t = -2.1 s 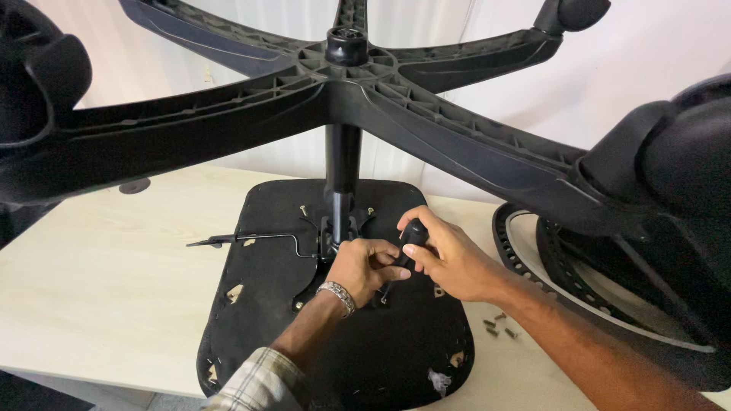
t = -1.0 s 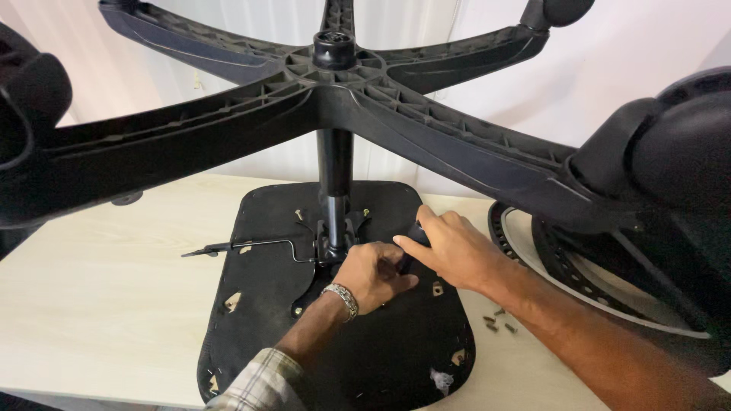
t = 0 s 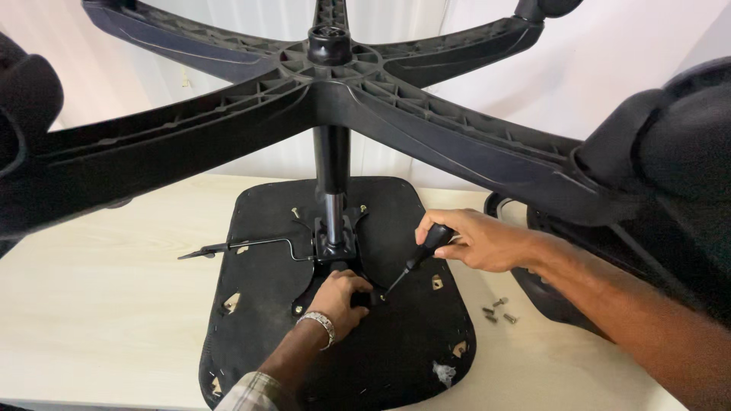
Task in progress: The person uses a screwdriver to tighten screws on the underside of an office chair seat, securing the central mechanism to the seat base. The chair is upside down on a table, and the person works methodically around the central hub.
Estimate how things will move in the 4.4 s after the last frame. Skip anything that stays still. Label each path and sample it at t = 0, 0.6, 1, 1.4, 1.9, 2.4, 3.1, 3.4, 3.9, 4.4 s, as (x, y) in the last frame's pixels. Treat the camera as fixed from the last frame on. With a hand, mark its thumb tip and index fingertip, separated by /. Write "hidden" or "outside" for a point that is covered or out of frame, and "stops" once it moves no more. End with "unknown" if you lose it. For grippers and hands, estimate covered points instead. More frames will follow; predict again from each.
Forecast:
black-handled screwdriver: (420, 255) (425, 258) (426, 262) (419, 269) (416, 267) (406, 261) (418, 266) (408, 263) stops
left hand: (364, 313)/(369, 289) (368, 310)/(371, 282) (341, 330)/(304, 275) (326, 338)/(278, 288) stops
right hand: (437, 257)/(423, 245) (438, 251)/(447, 240) (439, 261)/(437, 244) (436, 259)/(420, 245) (420, 246)/(455, 256) (410, 242)/(418, 232) (427, 247)/(444, 242) (414, 246)/(427, 236) (411, 245)/(432, 238) (411, 249)/(440, 237)

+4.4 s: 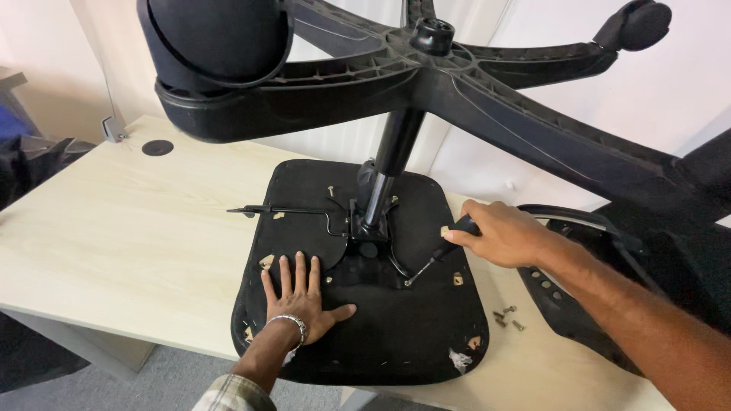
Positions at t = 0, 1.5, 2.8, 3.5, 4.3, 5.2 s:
left hand: (355, 309)/(312, 258) (357, 305)/(314, 257) (358, 306)/(315, 259) (359, 304)/(315, 257) (350, 311)/(332, 259) (347, 306)/(334, 258)
right hand: (449, 236)/(472, 230) (436, 234)/(441, 218) (452, 243)/(443, 222) (465, 227)/(469, 217) (452, 226)/(470, 220) (455, 246)/(468, 232)

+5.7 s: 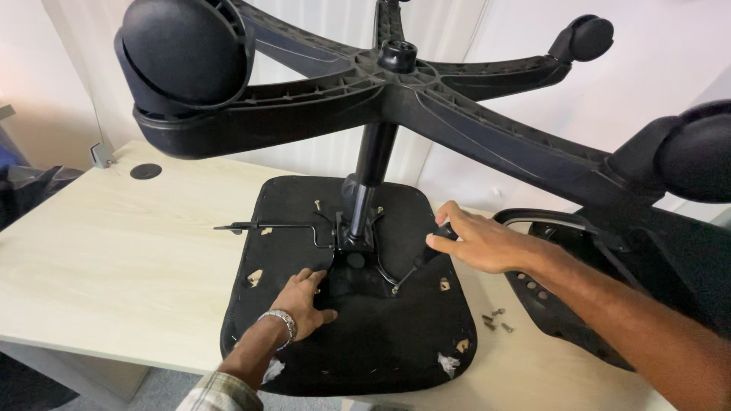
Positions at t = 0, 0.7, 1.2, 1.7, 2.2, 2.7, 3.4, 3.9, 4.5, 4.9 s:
right hand: (425, 237)/(440, 222) (413, 227)/(447, 239) (423, 225)/(441, 231) (437, 229)/(477, 244) (436, 228)/(468, 243) (429, 233)/(441, 233) (427, 232)/(467, 245) (426, 229)/(443, 232) (425, 231)/(452, 233) (434, 224)/(450, 230)

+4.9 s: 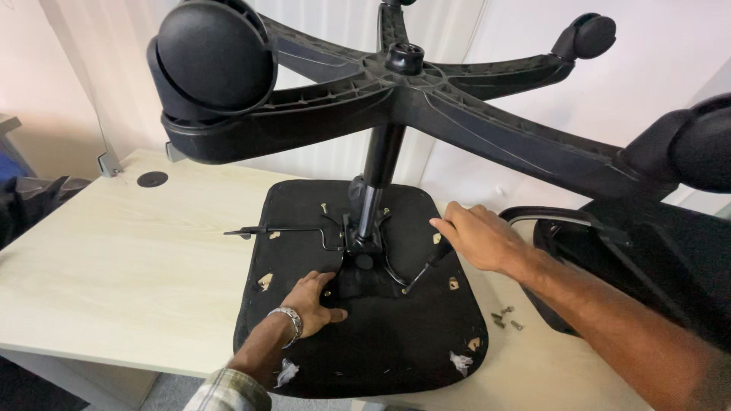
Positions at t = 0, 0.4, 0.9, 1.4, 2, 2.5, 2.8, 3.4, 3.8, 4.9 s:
right hand: (441, 225)/(457, 230) (446, 230)/(487, 246) (431, 237)/(473, 248) (431, 233)/(440, 231) (431, 236)/(438, 230) (417, 227)/(448, 225) (419, 235)/(424, 227) (430, 244)/(452, 236) (425, 249)/(431, 235) (435, 230)/(466, 240)

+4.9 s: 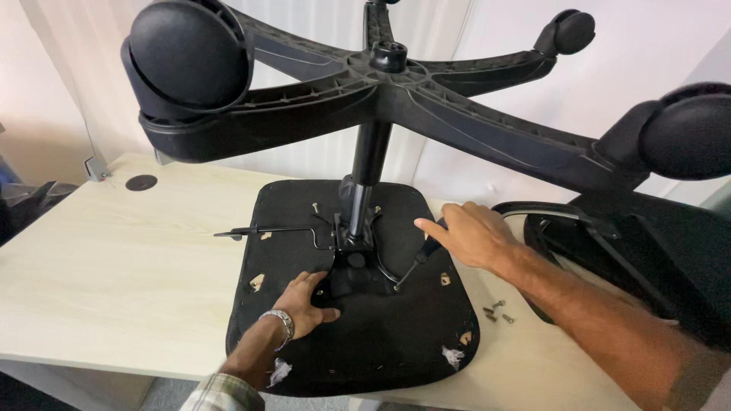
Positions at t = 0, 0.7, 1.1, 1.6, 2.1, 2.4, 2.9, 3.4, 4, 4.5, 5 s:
right hand: (425, 226)/(456, 235) (433, 229)/(447, 227) (423, 231)/(465, 242) (433, 248)/(464, 259) (435, 254)/(433, 236) (432, 243)/(452, 236) (441, 235)/(444, 228) (436, 238)/(443, 225) (432, 230)/(437, 217) (441, 235)/(439, 216) (434, 229)/(444, 221)

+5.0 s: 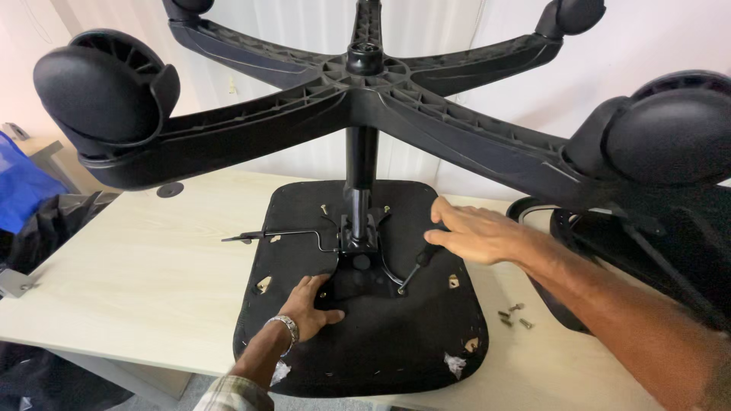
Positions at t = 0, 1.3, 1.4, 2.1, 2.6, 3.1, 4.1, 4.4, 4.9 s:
right hand: (427, 235)/(442, 224) (413, 238)/(426, 233) (403, 229)/(446, 233) (423, 235)/(429, 212) (415, 227)/(430, 210) (405, 221)/(413, 200) (420, 231)/(443, 226) (419, 235)/(417, 221) (415, 235)/(422, 225)

